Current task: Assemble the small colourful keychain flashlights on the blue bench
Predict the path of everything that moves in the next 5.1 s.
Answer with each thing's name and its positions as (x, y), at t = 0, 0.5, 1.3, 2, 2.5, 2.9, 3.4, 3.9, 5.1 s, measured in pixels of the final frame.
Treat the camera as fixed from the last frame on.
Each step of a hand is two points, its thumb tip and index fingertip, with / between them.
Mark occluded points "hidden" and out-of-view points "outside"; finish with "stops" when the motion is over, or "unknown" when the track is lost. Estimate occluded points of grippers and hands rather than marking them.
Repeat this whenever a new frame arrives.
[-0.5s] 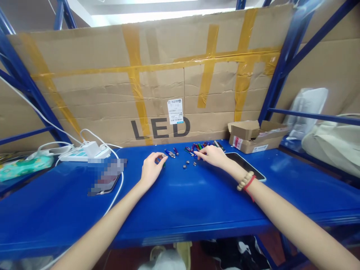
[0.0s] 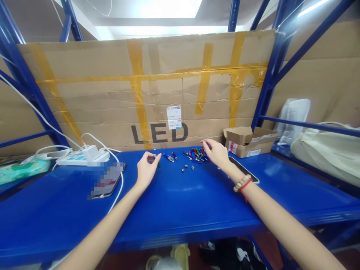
green keychain flashlight body: (157, 163) (158, 163) (164, 169) (170, 174) (169, 174) (171, 175) (170, 169) (172, 178) (174, 167)
small silver flashlight cap: (183, 170) (183, 170) (183, 170) (183, 170) (183, 170) (183, 168) (183, 169) (176, 166) (178, 166)
left hand: (161, 154)/(156, 159) (158, 152)/(156, 157) (168, 158)/(165, 161) (175, 162)/(172, 166) (176, 164)/(173, 165) (176, 163)/(174, 166) (171, 159)/(170, 164) (177, 162)/(176, 170) (178, 163)/(178, 169)
right hand: (204, 143)/(201, 144) (211, 140)/(208, 139) (191, 163)/(189, 158) (185, 168)/(182, 166) (183, 169)/(180, 167) (182, 171)/(181, 170) (184, 172)/(181, 169) (178, 168)/(178, 165) (179, 170)/(178, 166)

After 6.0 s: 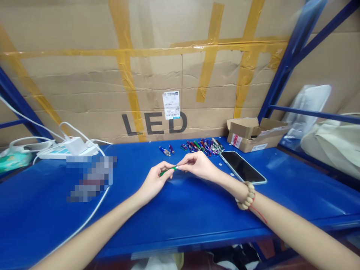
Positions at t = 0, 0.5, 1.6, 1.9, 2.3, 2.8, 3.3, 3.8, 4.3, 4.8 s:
green keychain flashlight body: (168, 170) (169, 174) (170, 170) (169, 174) (168, 170) (170, 178) (170, 178) (168, 179) (167, 175) (168, 170)
small silver flashlight cap: (177, 167) (179, 172) (178, 167) (177, 172) (176, 168) (179, 177) (179, 176) (178, 174) (177, 172) (178, 171)
left hand: (177, 169)/(175, 170) (176, 173)/(176, 174) (174, 171)/(176, 169) (175, 173)/(180, 172) (175, 168)/(178, 167) (179, 176)/(179, 186) (179, 177)/(176, 192) (177, 176)/(176, 189) (175, 172)/(175, 184) (175, 170)/(178, 171)
right hand: (176, 168)/(176, 168) (179, 172)/(181, 175) (176, 167)/(182, 178) (177, 172)/(180, 178) (177, 169)/(183, 169) (180, 174)/(181, 175) (181, 174)/(184, 177) (179, 174)/(181, 179) (175, 172)/(179, 179) (177, 168)/(180, 175)

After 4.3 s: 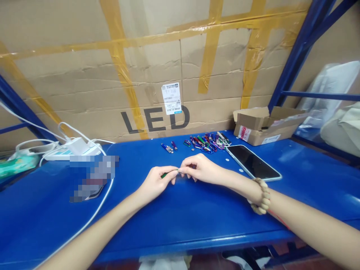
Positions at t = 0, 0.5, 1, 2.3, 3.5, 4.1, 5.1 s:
green keychain flashlight body: (169, 173) (170, 168) (170, 168) (172, 168) (176, 174) (174, 166) (168, 162)
small silver flashlight cap: (179, 170) (181, 169) (186, 164) stops
small silver flashlight cap: hidden hidden (194, 158) (178, 163) (181, 172) (180, 161) (176, 167)
left hand: (178, 171)/(178, 183) (178, 168)/(182, 168) (178, 167)/(180, 164) (180, 170)/(181, 165) (176, 176)/(182, 175) (177, 168)/(183, 166) (173, 161)/(173, 159)
right hand: (177, 170)/(183, 178) (180, 165)/(184, 173) (193, 157)/(200, 163) (180, 162)/(179, 163) (181, 171)/(185, 177) (179, 161)/(182, 174) (180, 172)/(175, 171)

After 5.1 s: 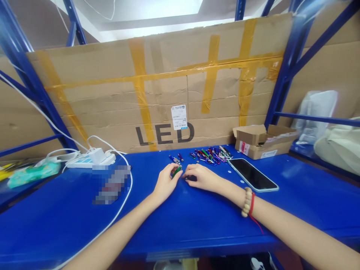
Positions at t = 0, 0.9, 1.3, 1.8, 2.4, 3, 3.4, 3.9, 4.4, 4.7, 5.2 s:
green keychain flashlight body: (177, 171) (173, 171) (172, 169) (172, 170) (181, 169) (183, 171) (186, 174) (190, 181) (188, 180) (186, 179) (181, 173)
small silver flashlight cap: (184, 176) (191, 157) (193, 158) (189, 162) (184, 168) (185, 171) (187, 176) (190, 182) (189, 181) (188, 178) (186, 174)
left hand: (181, 171)/(181, 169) (178, 172)/(179, 170) (176, 170)/(176, 169) (176, 172)/(177, 171) (181, 174)/(186, 171) (183, 175)/(187, 171) (184, 179)/(189, 175) (185, 186)/(189, 185) (186, 185)/(191, 184) (187, 182)/(191, 179) (184, 175)/(188, 173)
right hand: (187, 181)/(183, 180) (196, 162)/(190, 160) (196, 160)/(192, 157) (198, 157)/(198, 155) (184, 170)/(185, 169) (185, 172)/(185, 171) (187, 175)/(190, 176) (188, 182)/(196, 191) (186, 180)/(194, 193) (185, 179)/(194, 191) (188, 178)/(186, 171)

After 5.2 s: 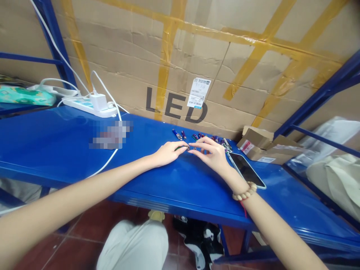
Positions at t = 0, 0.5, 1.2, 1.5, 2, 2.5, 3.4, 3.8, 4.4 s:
green keychain flashlight body: (182, 147) (180, 155) (181, 159) (181, 158) (183, 149) (181, 150) (268, 136) (254, 161) (249, 156)
small silver flashlight cap: (189, 148) (188, 158) (188, 162) (188, 160) (191, 150) hidden hidden hidden hidden
left hand: (187, 147)/(190, 148) (188, 157)/(188, 161) (185, 160)/(188, 157) (185, 158)/(188, 156) (188, 152)/(188, 148) (189, 152)/(186, 146) (186, 144)/(182, 140) stops
right hand: (190, 151)/(190, 145) (188, 159)/(190, 158) (187, 163)/(188, 166) (188, 162)/(188, 165) (191, 150)/(191, 158) (189, 146)/(184, 149) (280, 133)/(275, 132) (275, 137)/(271, 139) (253, 156)/(251, 153)

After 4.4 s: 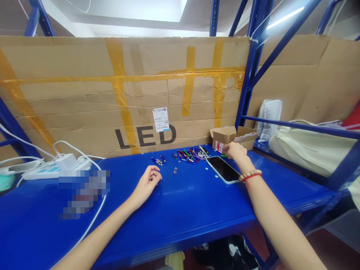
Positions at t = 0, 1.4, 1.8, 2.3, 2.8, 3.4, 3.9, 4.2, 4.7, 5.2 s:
small silver flashlight cap: (175, 173) (175, 173) (176, 168) (219, 128) (233, 126) hidden hidden hidden hidden hidden
small silver flashlight cap: (176, 169) (176, 169) (176, 169) (176, 169) (176, 169) (176, 168) (176, 168) (177, 168) (231, 127) hidden
left hand: (162, 174)/(159, 171) (163, 175)/(161, 172) (161, 174)/(159, 171) (161, 175)/(160, 171) (164, 175)/(162, 172) (162, 175)/(162, 172) (158, 172)/(158, 168) (156, 171)/(156, 168) stops
right hand: (226, 154)/(224, 152) (173, 176)/(168, 167) (177, 170)/(176, 169) (219, 130)/(216, 129) (234, 129)/(230, 127) (175, 168)/(174, 162) (179, 166)/(178, 167) (179, 165)/(179, 166) (233, 129)/(230, 127) (215, 136)/(211, 133)

